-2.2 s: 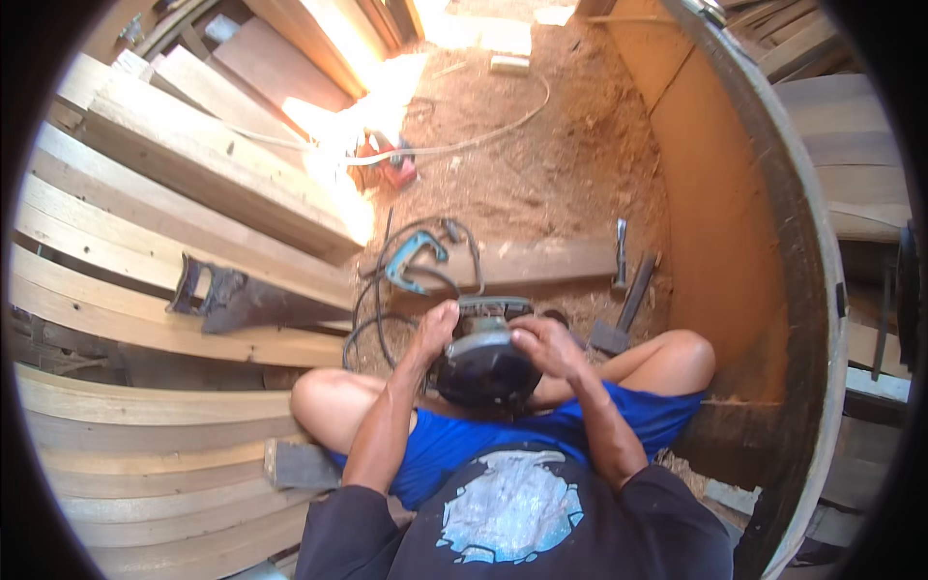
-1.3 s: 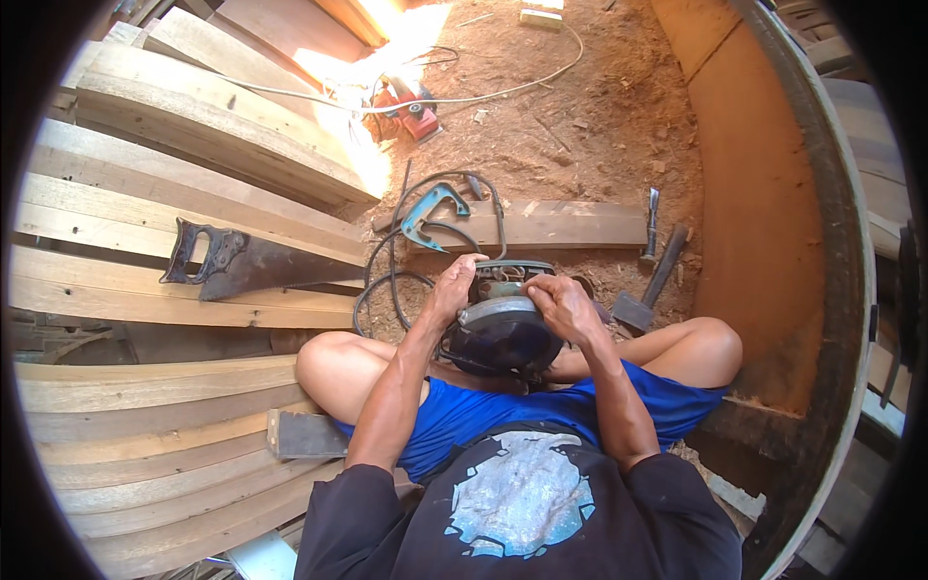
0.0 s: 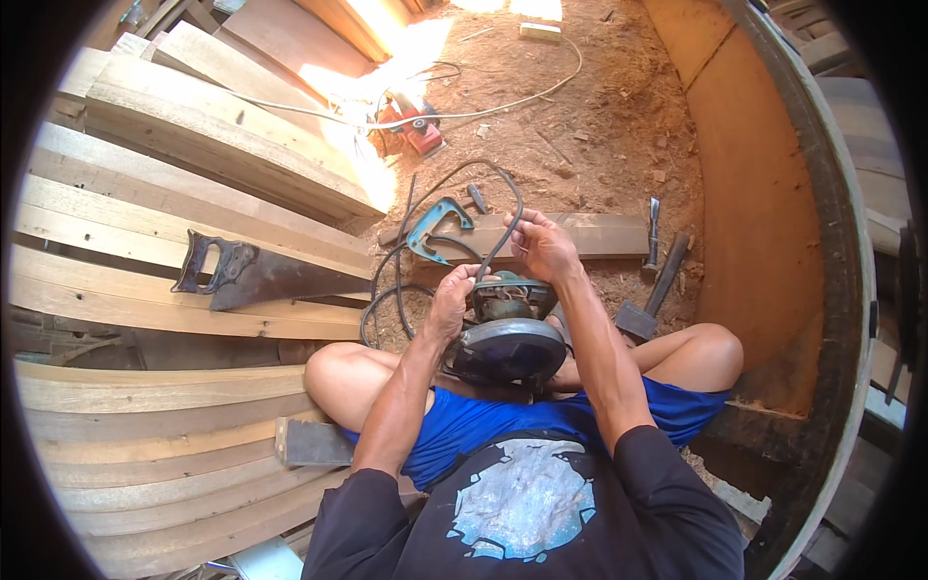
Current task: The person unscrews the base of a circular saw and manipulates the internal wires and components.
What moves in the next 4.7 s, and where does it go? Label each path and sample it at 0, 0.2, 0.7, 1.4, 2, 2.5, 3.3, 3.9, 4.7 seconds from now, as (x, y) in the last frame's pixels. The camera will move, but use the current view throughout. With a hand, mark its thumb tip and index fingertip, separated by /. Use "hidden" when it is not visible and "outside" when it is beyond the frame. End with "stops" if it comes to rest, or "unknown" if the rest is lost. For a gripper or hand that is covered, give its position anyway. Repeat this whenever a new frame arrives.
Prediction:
teal circular saw: (506, 336) (508, 337) (509, 338) (505, 344) (506, 345) (512, 347) (518, 366) (514, 361) (510, 355)
black power cord: (516, 212) (519, 213) (520, 220) (510, 223) (511, 225) (435, 216) (409, 255) (528, 263) (495, 259)
left hand: (476, 277)/(488, 268) (473, 275)/(486, 268) (481, 272)/(491, 269) (476, 282)/(486, 269) (497, 267)/(503, 270) (453, 220)/(465, 242) (400, 266)/(416, 297) (503, 307)/(493, 315) (492, 300)/(490, 314)
right hand: (522, 221)/(516, 213) (528, 219)/(522, 211) (522, 227)/(519, 224) (503, 262)/(499, 271) (525, 314)/(523, 314) (526, 329)/(523, 320) (527, 361)/(524, 348) (528, 348)/(524, 337) (525, 332)/(522, 322)

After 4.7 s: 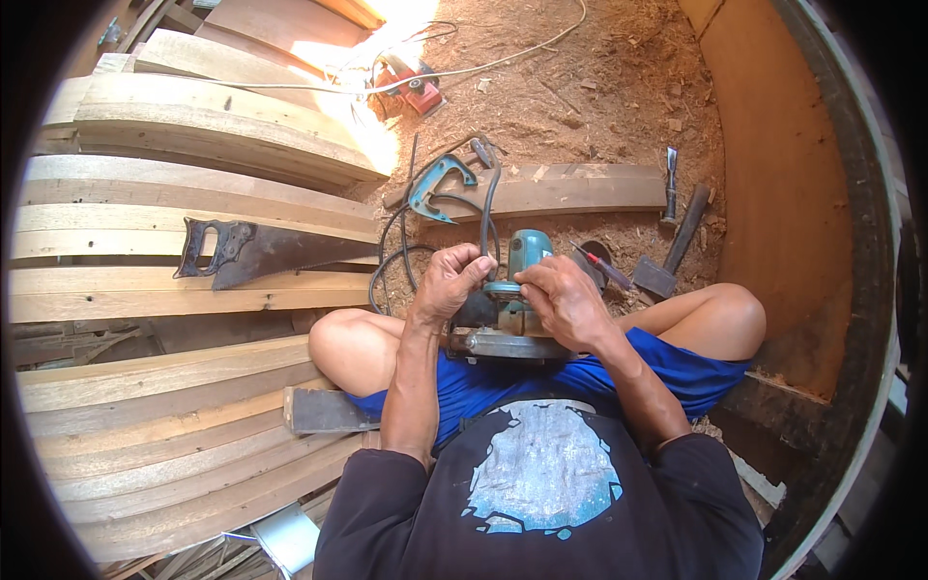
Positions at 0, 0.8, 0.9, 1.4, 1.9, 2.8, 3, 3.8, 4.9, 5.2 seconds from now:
teal circular saw: (510, 316) (511, 309) (511, 306) (511, 300) (513, 293) (511, 290) (513, 290) (510, 284) (507, 294) (508, 300)
black power cord: (486, 215) (524, 206) (522, 206) (521, 202) (525, 199) (524, 195) (531, 194) (526, 189) stops
left hand: (491, 259)/(490, 273) (486, 241)/(494, 236) (488, 241)/(498, 234) (482, 241)/(497, 239) (479, 234)/(490, 232) (477, 238)/(484, 234) (477, 236)/(483, 230) (477, 231)/(480, 229) (477, 229)/(476, 225) (480, 231)/(490, 220)
right hand: (525, 291)/(523, 280) (522, 269)/(518, 258) (522, 266)/(517, 254) (512, 247)/(509, 238) (530, 234)/(528, 233) (529, 226)/(526, 225) (529, 227)/(525, 226) (544, 246)/(545, 243) (476, 241)/(486, 238) (484, 244)/(493, 241)

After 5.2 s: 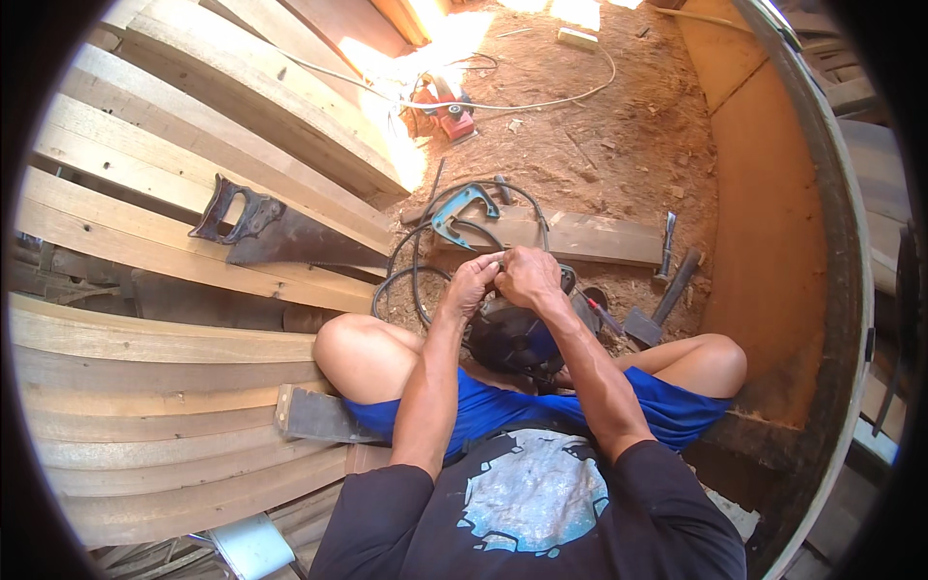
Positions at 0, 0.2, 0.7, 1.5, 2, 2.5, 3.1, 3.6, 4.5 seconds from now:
teal circular saw: (515, 331) (514, 328) (518, 322) (521, 321) (513, 328) (520, 324) (528, 316) (526, 325) (525, 323)
black power cord: (544, 228) (551, 229) (539, 225) (535, 220) (537, 231) (534, 220) (534, 225) (528, 217) (516, 211)
left hand: (499, 262)/(507, 253) (497, 262)/(507, 251) (486, 264)/(501, 259) (489, 264)/(493, 270) (487, 262)/(491, 269) (499, 266)/(505, 252) (498, 273)/(502, 257) (495, 286)/(500, 265) (492, 284)/(498, 268)
right hand: (502, 274)/(509, 273) (511, 275)/(515, 275) (521, 269)/(519, 260) (521, 266)/(520, 255) (494, 278)/(503, 276) (505, 272)/(518, 268) (551, 263)/(547, 247) (516, 259)/(509, 256) (509, 258)/(503, 261)

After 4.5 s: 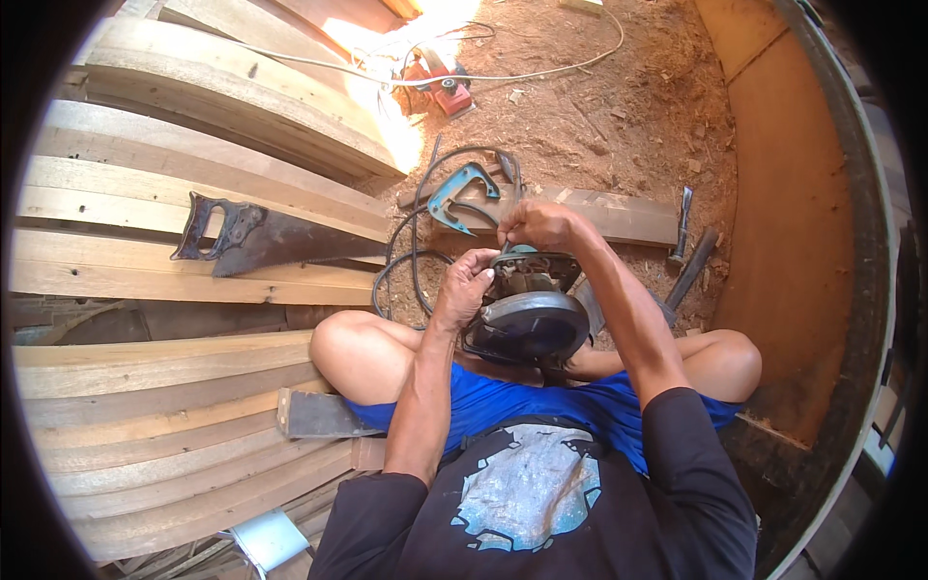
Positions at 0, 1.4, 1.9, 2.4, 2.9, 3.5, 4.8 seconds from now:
left hand: (492, 272)/(499, 254) (492, 272)/(497, 246) (494, 278)/(500, 253) (497, 269)/(505, 248) (494, 269)/(502, 253) (490, 264)/(494, 249) (486, 246)/(497, 236)
right hand: (511, 243)/(504, 246) (503, 239)/(505, 241) (499, 249)/(500, 253) (512, 231)/(516, 234) (501, 227)/(517, 244) (500, 218)/(513, 234) (562, 274)/(558, 272)

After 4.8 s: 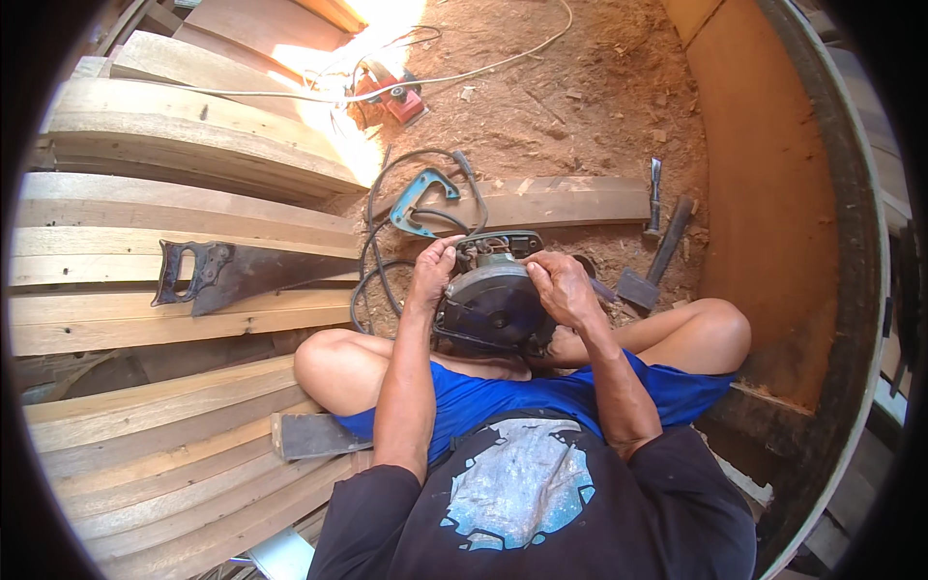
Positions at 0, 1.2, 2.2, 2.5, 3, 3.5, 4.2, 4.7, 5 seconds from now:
teal circular saw: (493, 296) (478, 295) (481, 292) (484, 292) (485, 298) (492, 352) (597, 379) (605, 370) (614, 380)
black power cord: (481, 207) (482, 207) (483, 206) (485, 207) (478, 204) (370, 158) (583, 225) (592, 242) (590, 240)
left hand: (455, 247)/(465, 236) (450, 265)/(447, 251) (442, 236)/(445, 240) (450, 236)/(460, 241) (438, 234)/(450, 236) (309, 248)/(356, 189) (562, 272)/(571, 264) (576, 285)/(580, 292) (588, 328)/(601, 302)
right hand: (531, 266)/(528, 264) (512, 298)/(508, 269) (519, 291)/(514, 267) (517, 285)/(522, 270) (524, 286)/(528, 280) (616, 389)/(612, 308) (681, 394)/(658, 370) (673, 351)/(662, 342) (628, 273)/(608, 262)

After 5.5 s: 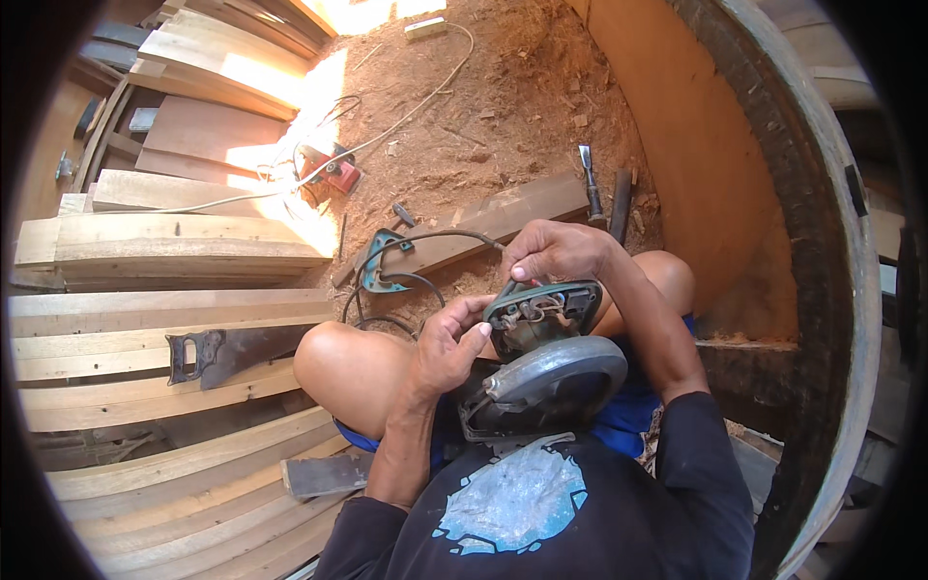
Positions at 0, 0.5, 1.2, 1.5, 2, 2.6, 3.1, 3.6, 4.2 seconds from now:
black power cord: (490, 242) (478, 244) (474, 243) (479, 243) (476, 246) (481, 247) (471, 247) (477, 249) (464, 254)
left hand: (488, 328)/(498, 302) (483, 338)/(483, 294) (480, 338)/(485, 301) (475, 333)/(481, 304) (471, 334)/(478, 309) (474, 336)/(482, 309) (473, 340)/(477, 308) (472, 331)/(483, 306) (471, 334)/(483, 303)
right hand: (508, 278)/(508, 288) (495, 305)/(496, 312) (493, 299)/(493, 303) (499, 305)/(496, 307) (495, 308)/(493, 312) (494, 311)/(490, 314) (487, 307)/(489, 314) (495, 309)/(493, 314) (490, 300)/(486, 307)

